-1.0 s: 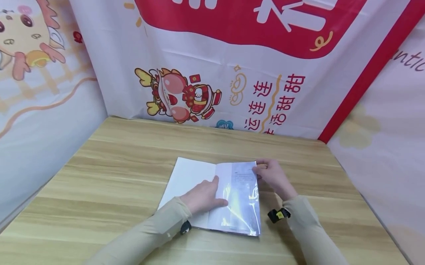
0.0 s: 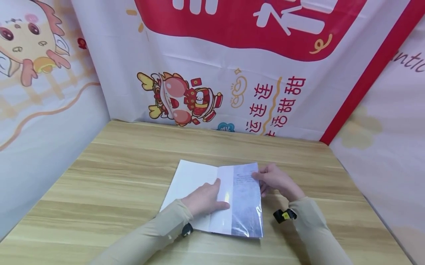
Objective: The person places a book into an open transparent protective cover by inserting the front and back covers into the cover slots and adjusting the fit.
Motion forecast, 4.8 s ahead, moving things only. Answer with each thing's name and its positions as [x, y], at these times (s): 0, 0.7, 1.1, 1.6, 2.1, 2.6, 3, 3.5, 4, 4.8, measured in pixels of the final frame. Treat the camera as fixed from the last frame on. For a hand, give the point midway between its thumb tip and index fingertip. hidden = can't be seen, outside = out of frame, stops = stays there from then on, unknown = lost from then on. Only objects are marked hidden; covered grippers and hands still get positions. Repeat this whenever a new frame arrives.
blue deer book in a transparent protective cover: [214, 199] [214, 198] [214, 198] [214, 197] [213, 198] [211, 196] [209, 197] [207, 196] stops
left hand: [221, 192] [221, 191] [221, 191] [221, 196] [230, 179] [235, 189] [236, 190] [236, 186] [234, 183] [229, 185]
right hand: [249, 179] [251, 178] [250, 177] [251, 174] [247, 172] [244, 171] [239, 172] [234, 174] [231, 173] [229, 177]

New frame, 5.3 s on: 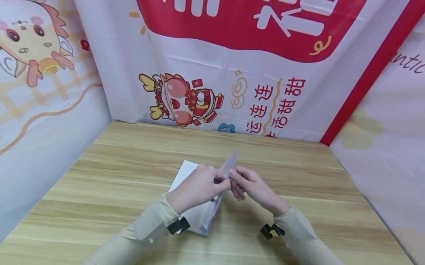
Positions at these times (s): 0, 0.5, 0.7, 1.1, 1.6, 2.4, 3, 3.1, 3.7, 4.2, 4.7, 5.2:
blue deer book in a transparent protective cover: [203, 196] [201, 197] [202, 197] [202, 198] [198, 196] [194, 195] [197, 196] [199, 197] [203, 196] stops
left hand: [225, 186] [221, 186] [220, 186] [214, 186] [193, 184] [174, 186] [175, 190] [176, 190] [177, 194] stops
right hand: [227, 178] [225, 180] [224, 180] [224, 183] [224, 186] [224, 191] [225, 192] [224, 192] [225, 192] [225, 192] [226, 193] [229, 191]

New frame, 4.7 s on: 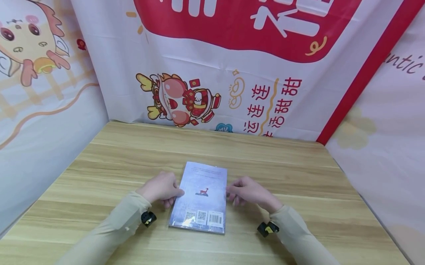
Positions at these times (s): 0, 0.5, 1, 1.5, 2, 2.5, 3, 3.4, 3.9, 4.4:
right hand: [223, 192] [227, 191] [228, 186] [227, 185] [228, 181] [228, 180] [228, 180] [227, 181] [225, 182] [220, 189]

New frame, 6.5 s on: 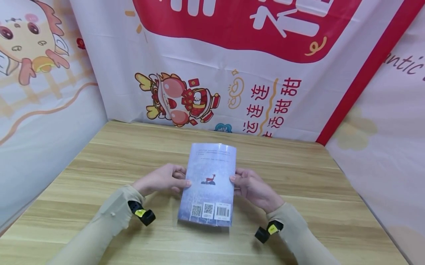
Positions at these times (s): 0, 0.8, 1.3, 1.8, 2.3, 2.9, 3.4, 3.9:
blue deer book in a transparent protective cover: [209, 183] [211, 179] [211, 183] [211, 184] [212, 181] [213, 175] [211, 171] [208, 170]
left hand: [188, 180] [190, 173] [191, 171] [191, 173] [191, 166] [192, 162] [198, 167] [211, 181]
right hand: [223, 174] [226, 171] [232, 162] [232, 165] [234, 163] [235, 161] [234, 161] [231, 160]

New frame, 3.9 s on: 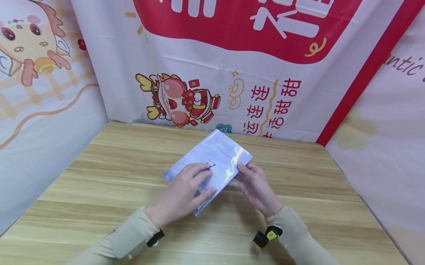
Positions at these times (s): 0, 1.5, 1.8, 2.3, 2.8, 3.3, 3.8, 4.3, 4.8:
blue deer book in a transparent protective cover: [209, 170] [205, 161] [206, 163] [210, 162] [219, 165] [220, 164] [220, 166] [219, 167] [218, 171]
left hand: [211, 182] [202, 171] [202, 171] [200, 168] [208, 169] [206, 170] [204, 168] [203, 168] [198, 167]
right hand: [231, 161] [224, 166] [225, 165] [223, 166] [231, 162] [228, 160] [225, 163] stops

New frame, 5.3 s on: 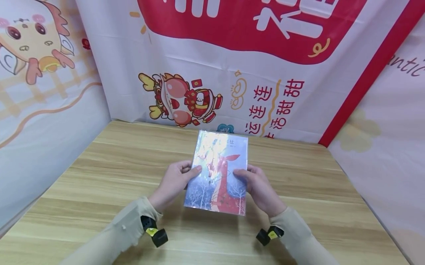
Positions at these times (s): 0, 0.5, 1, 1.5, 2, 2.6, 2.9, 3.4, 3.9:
blue deer book in a transparent protective cover: [218, 172] [216, 174] [218, 177] [218, 178] [219, 180] [218, 182] stops
left hand: [198, 168] [197, 169] [194, 172] [195, 172] [194, 173] [195, 177] [195, 177] [196, 181] [196, 186]
right hand: [230, 168] [232, 171] [233, 175] [233, 176] [233, 178] [233, 181] [233, 181] [232, 184] [233, 185]

